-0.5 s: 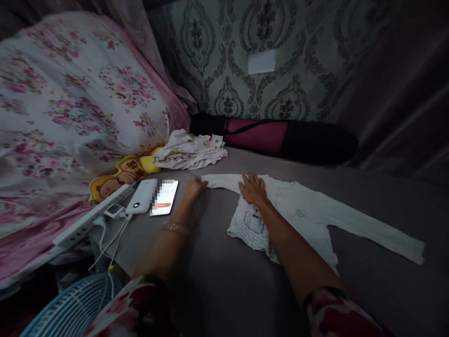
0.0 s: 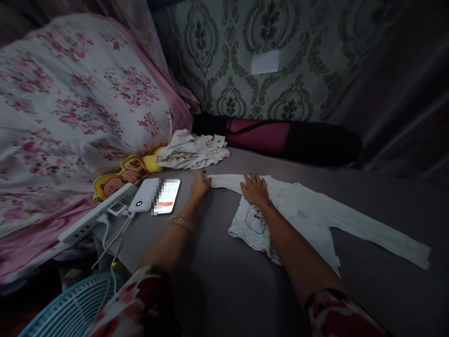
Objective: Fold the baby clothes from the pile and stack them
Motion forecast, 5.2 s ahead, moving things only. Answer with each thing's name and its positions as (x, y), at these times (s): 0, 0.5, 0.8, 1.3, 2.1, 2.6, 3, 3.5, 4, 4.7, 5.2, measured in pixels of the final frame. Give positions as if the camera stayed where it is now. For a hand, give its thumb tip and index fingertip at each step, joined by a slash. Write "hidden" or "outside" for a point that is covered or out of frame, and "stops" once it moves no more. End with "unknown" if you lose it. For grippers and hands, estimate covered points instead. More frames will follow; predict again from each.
white long-sleeved baby shirt with bear print: (285, 218) (284, 218) (283, 218) (279, 220) (275, 219) (280, 222) (281, 223) (280, 221) (281, 224) (285, 220) (284, 220)
left hand: (208, 178)/(205, 172) (209, 176)/(203, 178) (211, 175)/(206, 176) (208, 175)/(203, 174) (235, 190)/(231, 183) (238, 220)/(232, 223) (248, 224)/(234, 230) (232, 222)/(226, 219) (261, 252)/(275, 246) (277, 246)/(273, 249) (285, 269)/(281, 266)
right hand: (242, 184)/(245, 176) (242, 184)/(245, 176) (242, 184)/(245, 176) (242, 183)/(245, 176) (270, 184)/(269, 177) (333, 256)/(339, 274) (327, 260)/(331, 265) (335, 272)/(329, 257) (289, 273)/(279, 251) (285, 255)/(282, 248) (292, 244)/(282, 240)

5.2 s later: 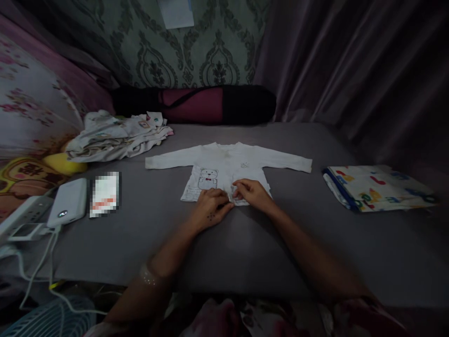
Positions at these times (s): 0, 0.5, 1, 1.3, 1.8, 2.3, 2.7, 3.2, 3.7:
left hand: (233, 205)/(231, 205) (214, 191)/(212, 180) (214, 188)/(207, 179) (214, 187)/(206, 175) (211, 186)/(197, 176) (217, 187)/(210, 176) (226, 193)/(224, 177) (231, 201)/(231, 186) (269, 170)/(270, 170)
right hand: (235, 186)/(230, 187) (227, 190)/(223, 182) (217, 173)/(220, 166) (217, 166)/(221, 156) (190, 163)/(193, 154) (204, 154)/(209, 146) (219, 153)/(222, 145) (240, 175)/(243, 165) (266, 187)/(266, 188)

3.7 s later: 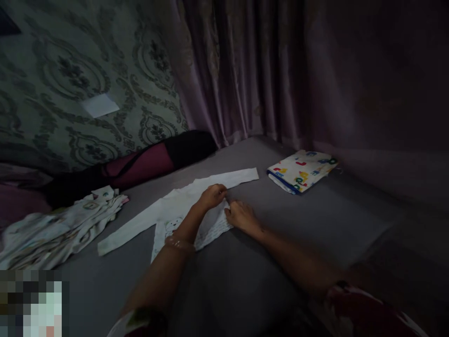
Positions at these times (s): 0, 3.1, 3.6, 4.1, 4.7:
white long-sleeved baby shirt with bear print: (189, 212) (195, 216) stops
left hand: (225, 193)/(227, 192) (173, 190)/(174, 192) (179, 196)/(175, 186) (177, 194)/(178, 189) (171, 198)/(171, 192)
right hand: (227, 210)/(230, 209) (193, 169)/(193, 171) (195, 165)/(193, 169) (202, 183)/(205, 177) (196, 182)/(202, 174)

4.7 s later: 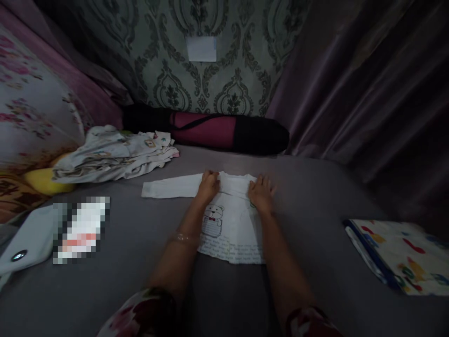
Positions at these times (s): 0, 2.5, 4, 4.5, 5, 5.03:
left hand: (217, 181)/(220, 174) (153, 167)/(155, 170) (206, 175)/(211, 168) unknown
right hand: (252, 180)/(259, 175) (193, 187)/(198, 177) (237, 176)/(234, 177) (249, 185)/(248, 180) (224, 188)/(224, 177) (224, 190)/(224, 178)

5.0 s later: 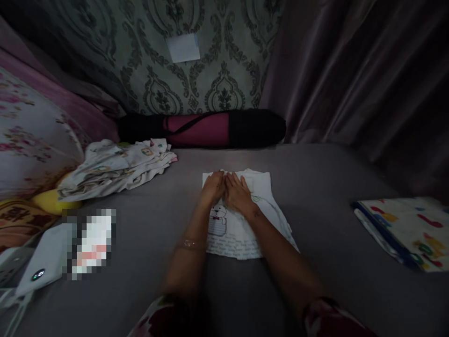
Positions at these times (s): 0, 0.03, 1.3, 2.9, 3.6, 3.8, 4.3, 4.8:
white long-sleeved baby shirt with bear print: (241, 214) (242, 215) (237, 210) (239, 220) (239, 221) (238, 218) (239, 199) (236, 186)
left hand: (225, 179)/(224, 173) (225, 179)/(224, 173) (224, 182)/(219, 174) (198, 239)/(200, 223) (199, 237)/(201, 232) (201, 229)/(202, 224) (204, 196)/(203, 192) (207, 175)/(206, 179)
right hand: (225, 187)/(224, 175) (224, 188)/(223, 177) (235, 184)/(237, 174) (281, 257)/(275, 234) (282, 241)/(279, 236) (280, 228)/(277, 221) (276, 194)/(274, 189) (266, 174)/(265, 176)

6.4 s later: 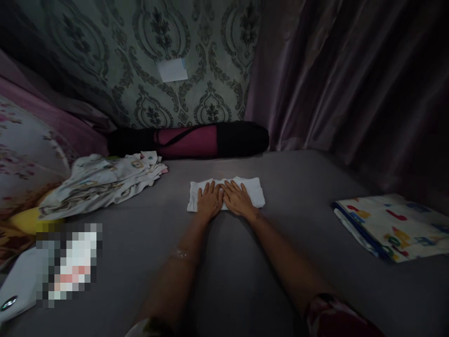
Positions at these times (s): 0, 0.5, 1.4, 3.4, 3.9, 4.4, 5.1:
left hand: (222, 192)/(220, 185) (223, 192)/(220, 184) (212, 191)/(205, 185) unknown
right hand: (224, 195)/(221, 185) (228, 193)/(224, 183) (232, 190)/(235, 182) (217, 189)/(220, 180) (208, 191)/(212, 181) (201, 193)/(206, 182) (184, 201)/(187, 188)

